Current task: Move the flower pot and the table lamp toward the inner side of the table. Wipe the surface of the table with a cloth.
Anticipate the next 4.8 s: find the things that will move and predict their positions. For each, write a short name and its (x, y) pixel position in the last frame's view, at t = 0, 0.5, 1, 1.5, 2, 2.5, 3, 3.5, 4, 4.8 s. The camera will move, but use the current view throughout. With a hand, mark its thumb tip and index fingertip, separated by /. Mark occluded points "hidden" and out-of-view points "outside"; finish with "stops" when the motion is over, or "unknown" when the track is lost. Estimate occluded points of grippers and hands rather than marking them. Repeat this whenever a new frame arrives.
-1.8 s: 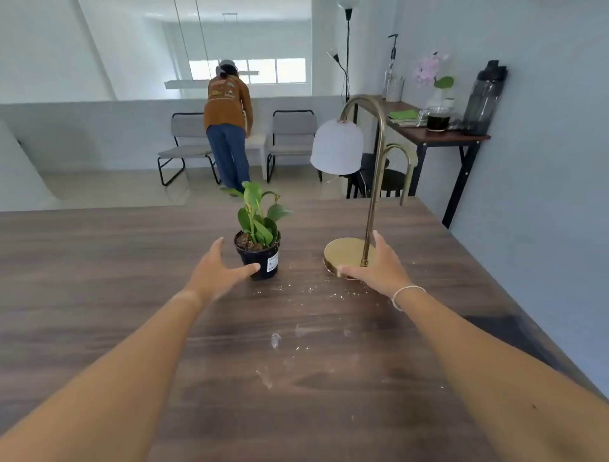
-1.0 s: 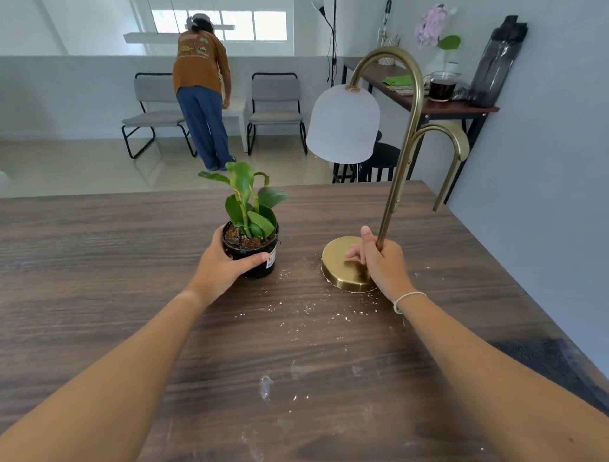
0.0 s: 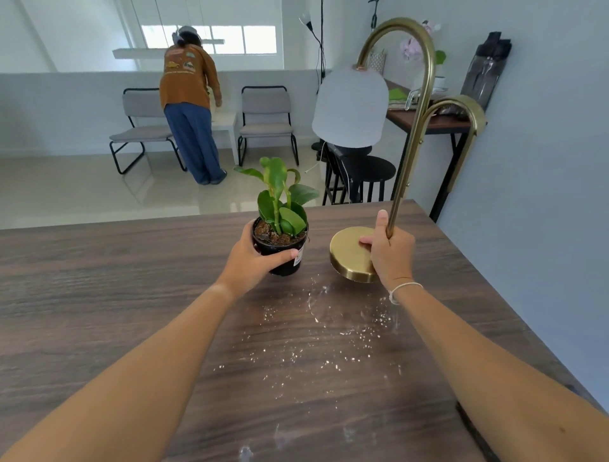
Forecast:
green plant in black pot: (281, 232) (326, 206) (342, 202) stops
brass table lamp with white shade: (409, 160) (429, 149) (429, 152) (432, 152) (432, 152) (428, 151) (427, 158) stops
dark gray cloth: (481, 433) (481, 433) (481, 433) (481, 433) (481, 433) (481, 433) (481, 433) (481, 433) (469, 384) (445, 313)
left hand: (297, 254)/(272, 220) (340, 221)/(319, 196) (356, 216)/(335, 193) (356, 216)/(335, 194) (357, 215)/(336, 194) (358, 215)/(336, 193) (344, 215)/(307, 191) (367, 260)/(345, 235) (488, 420)/(447, 391) (442, 323)/(452, 312)
right hand: (382, 213)/(362, 241) (407, 192)/(391, 220) (412, 190)/(399, 217) (396, 197)/(392, 213) (384, 216)/(394, 205) (383, 212)/(395, 206) (401, 223)/(422, 210) (442, 287)/(457, 265) (570, 453)/(583, 422) (555, 346)/(579, 354)

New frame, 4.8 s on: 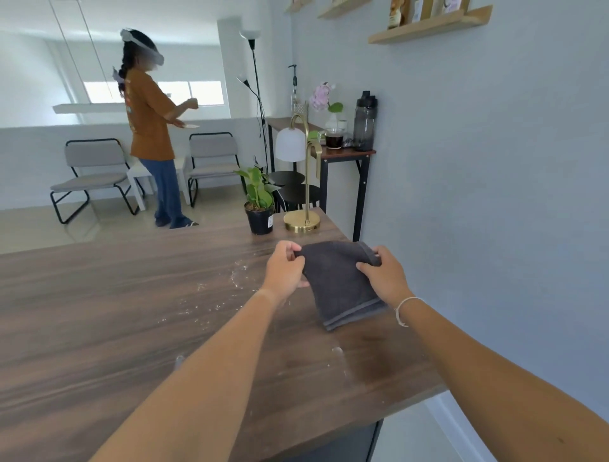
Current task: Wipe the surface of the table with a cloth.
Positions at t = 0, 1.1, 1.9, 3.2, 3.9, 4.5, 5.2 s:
dark gray cloth: (341, 280) (286, 304) (257, 284) (282, 352) (354, 307) (375, 293) (369, 295)
left hand: (300, 259)/(302, 249) (176, 259)/(178, 250) (173, 265)/(175, 254) (86, 323)/(93, 302) (152, 321)/(154, 297) (203, 302)/(201, 281) (205, 321)/(198, 297)
right hand: (358, 260)/(363, 259) (238, 273)/(241, 255) (213, 259)/(216, 244) (181, 350)/(171, 325) (290, 296)/(289, 274) (330, 276)/(324, 261) (325, 283)/(327, 268)

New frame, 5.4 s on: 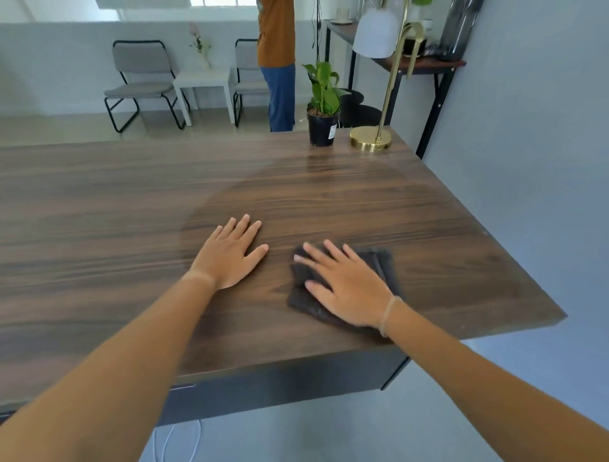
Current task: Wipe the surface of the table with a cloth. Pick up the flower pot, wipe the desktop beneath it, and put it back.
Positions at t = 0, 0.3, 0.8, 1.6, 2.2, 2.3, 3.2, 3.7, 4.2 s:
dark gray cloth: (344, 288) (424, 290) (374, 311) (361, 312) (434, 251) (443, 258) (395, 185) (375, 184) (374, 177)
left hand: (264, 246)/(257, 218) (233, 289)/(231, 254) (187, 317)/(194, 280) (232, 296)/(234, 264) (330, 221)/(327, 199) (330, 214)/(327, 192) (329, 194)/(324, 173) (325, 140)/(300, 122) (338, 125)/(317, 116)
right hand: (307, 281)/(295, 253) (391, 268)/(391, 241) (338, 291)/(335, 259) (325, 298)/(318, 265) (406, 234)/(398, 211) (415, 247)/(397, 225) (370, 171)/(368, 159) (352, 171)/(352, 157) (353, 167)/(349, 152)

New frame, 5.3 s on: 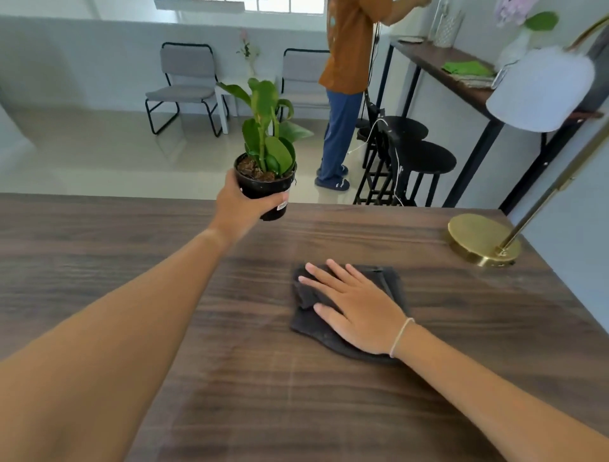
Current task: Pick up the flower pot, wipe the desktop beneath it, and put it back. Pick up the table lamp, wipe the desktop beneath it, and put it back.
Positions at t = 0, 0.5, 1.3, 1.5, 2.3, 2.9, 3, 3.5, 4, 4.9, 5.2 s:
green plant in black pot: (265, 170) (250, 168) (325, 232) (335, 250) (395, 238) (403, 218) stops
brass table lamp with white shade: (569, 171) (569, 171) (569, 171) (569, 171) (569, 171) (569, 171) (569, 171) (575, 148) (535, 111) (538, 74) (544, 93)
dark gray cloth: (348, 311) (288, 357) (506, 379) outside outside (601, 388) (599, 380) (581, 349) (546, 324) (486, 290) (546, 295)
left hand: (287, 197)/(256, 168) (273, 198)/(242, 166) (349, 267)/(315, 221) (365, 285)/(322, 234) (419, 267)/(373, 225) (416, 255)/(365, 272) (424, 256)/(392, 288) (584, 167)/(568, 168) (535, 115)/(537, 134) (540, 73)/(544, 91) (542, 95)/(545, 116)
right hand: (314, 306)/(295, 276) (247, 362)/(228, 326) (464, 335)/(462, 299) outside (583, 437)/(563, 382) (559, 343)/(552, 310) (556, 337)/(549, 306) (545, 311)/(534, 280) (503, 301)/(487, 270) (448, 278)/(427, 253) (526, 272)/(512, 246)

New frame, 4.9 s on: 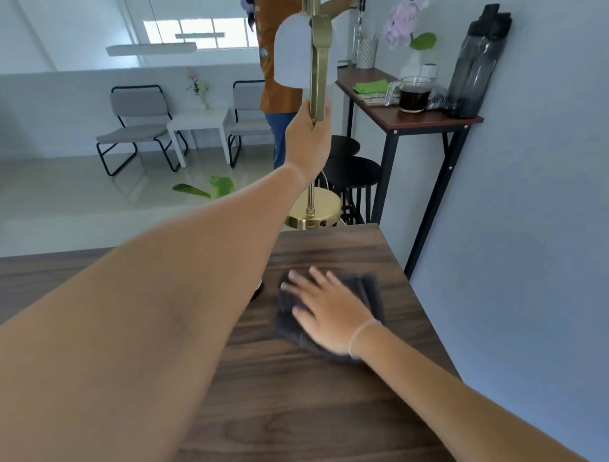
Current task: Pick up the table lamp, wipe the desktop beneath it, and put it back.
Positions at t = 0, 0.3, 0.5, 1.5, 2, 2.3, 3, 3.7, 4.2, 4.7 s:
green plant in black pot: (215, 191) (215, 191) (215, 191) (215, 191) (215, 191) (194, 272) (133, 294) outside outside outside
brass table lamp with white shade: (315, 103) (321, 120) (326, 141) (344, 185) (344, 185) (348, 178) (301, 187) (180, 229) stops
dark gray cloth: (328, 312) (393, 309) (420, 401) (419, 446) stops
left hand: (325, 101)/(329, 117) (331, 120)/(332, 140) (336, 140)/(336, 163) (309, 261)/(309, 248) (220, 290)/(190, 262) (255, 287)/(225, 245) (212, 297)/(176, 254) (107, 336)/(76, 287) (98, 342)/(66, 291) (89, 349)/(59, 293)
right hand: (293, 305)/(281, 280) (374, 287)/(366, 261) (375, 384)/(352, 341) (397, 349)/(385, 319) (301, 286)/(349, 229) (296, 287)/(341, 225) (262, 301)/(296, 258) (176, 352)/(199, 297) (173, 351)/(205, 295) (169, 354)/(216, 288)

